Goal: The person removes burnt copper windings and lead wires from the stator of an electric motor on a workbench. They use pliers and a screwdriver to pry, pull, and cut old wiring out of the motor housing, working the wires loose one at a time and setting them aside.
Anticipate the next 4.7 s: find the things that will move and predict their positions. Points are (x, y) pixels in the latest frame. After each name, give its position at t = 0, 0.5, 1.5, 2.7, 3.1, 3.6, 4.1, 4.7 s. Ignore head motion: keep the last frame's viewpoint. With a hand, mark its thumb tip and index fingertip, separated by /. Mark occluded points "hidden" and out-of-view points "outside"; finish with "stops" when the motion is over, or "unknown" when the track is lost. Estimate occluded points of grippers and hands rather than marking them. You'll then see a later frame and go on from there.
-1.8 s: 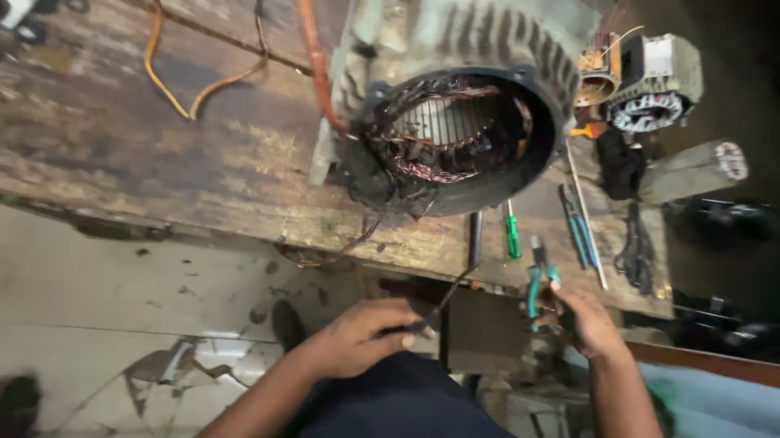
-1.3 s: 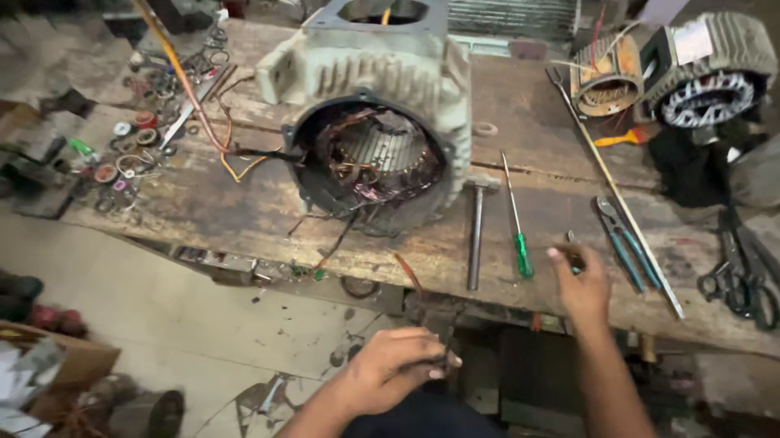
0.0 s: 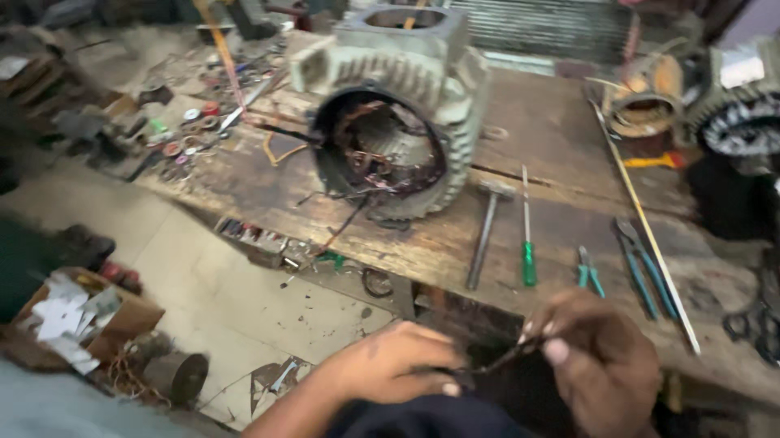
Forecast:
small teal-handled cutting pliers: (589, 273) (589, 273) (589, 273) (589, 273) (589, 273) (589, 273) (588, 280) (524, 286)
orange lead wire with burnt black end: (494, 364) (211, 327) (296, 95) (273, 118) stops
orange lead wire with burnt black end: (239, 100) (239, 100) (239, 100) (237, 96) (259, 191) (239, 202) (242, 205) (247, 210)
left hand: (452, 394)/(459, 374) (234, 312)/(242, 307) (306, 111)/(288, 93) (268, 137)/(282, 117) (257, 202)/(277, 215) (219, 203)/(240, 209) unknown
right hand: (555, 349)/(554, 330) (428, 309)/(429, 306) (440, 322)/(449, 319) (433, 244)/(439, 232) (429, 270)/(433, 265) (511, 278)/(528, 269) (574, 303)/(602, 301) (531, 297)/(528, 303)

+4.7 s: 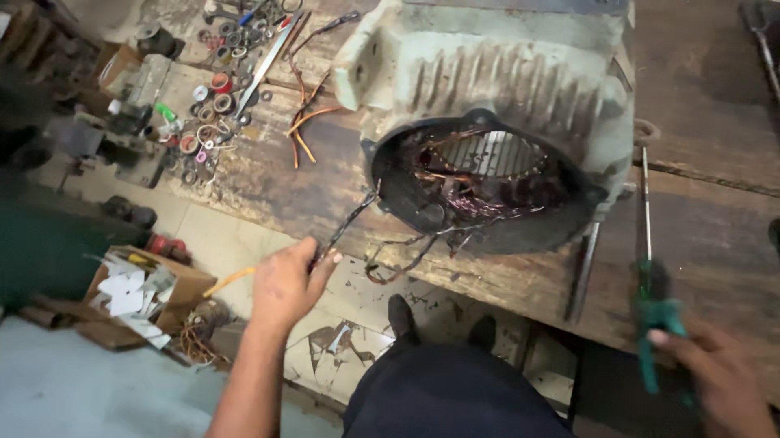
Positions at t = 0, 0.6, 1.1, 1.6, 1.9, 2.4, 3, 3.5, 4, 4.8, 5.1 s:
small teal-handled cutting pliers: (656, 326) (423, 213) (422, 204) (426, 207) (423, 204) (525, 279) (595, 348) (543, 319) (542, 284) stops
orange lead wire with burnt black end: (305, 259) (343, 264) (363, 272) (366, 275) (357, 285) (250, 214) (324, 61) (330, 99) stops
charred dark wire with curled end: (408, 266) (408, 266) (408, 266) (408, 266) (408, 266) (408, 266) (408, 266) (408, 266) (408, 266) (432, 236) (434, 231)
left hand: (338, 256)/(310, 265) (335, 262)/(316, 270) (344, 268)/(329, 277) (356, 279)/(338, 288) (349, 280)/(330, 292) (240, 226)/(256, 222) (346, 95)/(329, 73) (347, 184)/(351, 171) (401, 264)/(401, 234) (434, 286)/(446, 262) (409, 271)/(411, 261)
right hand: (658, 330)/(648, 330) (438, 216)/(443, 211) (430, 207)/(442, 212) (421, 211)/(437, 218) (421, 210)/(436, 228) (530, 298)/(530, 296) (573, 346)/(586, 343) (538, 340)/(545, 343) (540, 296)/(545, 301) (582, 283)/(606, 265) (633, 264)/(671, 246)

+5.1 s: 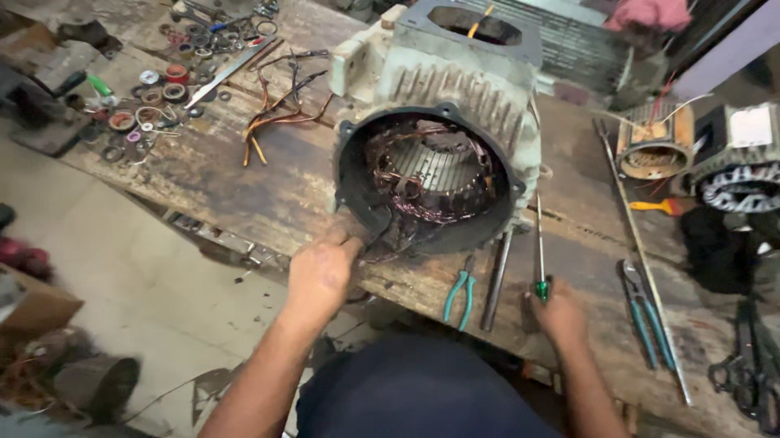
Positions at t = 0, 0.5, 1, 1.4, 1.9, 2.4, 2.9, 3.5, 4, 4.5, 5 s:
long green-handled screwdriver: (540, 249) (555, 283) (670, 270) (633, 336) (521, 301) (514, 302) (503, 289) (502, 247) (483, 259) (497, 298) (452, 258)
charred dark wire with curled end: (372, 241) (399, 247) (400, 258) (402, 248) (382, 257) (364, 267) stops
left hand: (354, 260)/(356, 251) (362, 260)/(364, 256) (362, 263)/(366, 238) (372, 235)/(377, 209) (441, 212)/(465, 152) (463, 167)/(498, 143) (462, 163)/(497, 135) (464, 163)/(500, 131) (448, 184)/(487, 138) (449, 192)/(489, 156) (452, 202)/(484, 155)
right hand: (526, 290)/(552, 277) (565, 296)/(559, 297) (650, 362)/(688, 350) outside/(653, 410) (533, 399)/(542, 370) (536, 384)/(543, 348) (521, 359)/(531, 319) (513, 299)/(523, 259) (481, 302)/(490, 276) (495, 366)/(495, 347) (410, 303)/(422, 296)

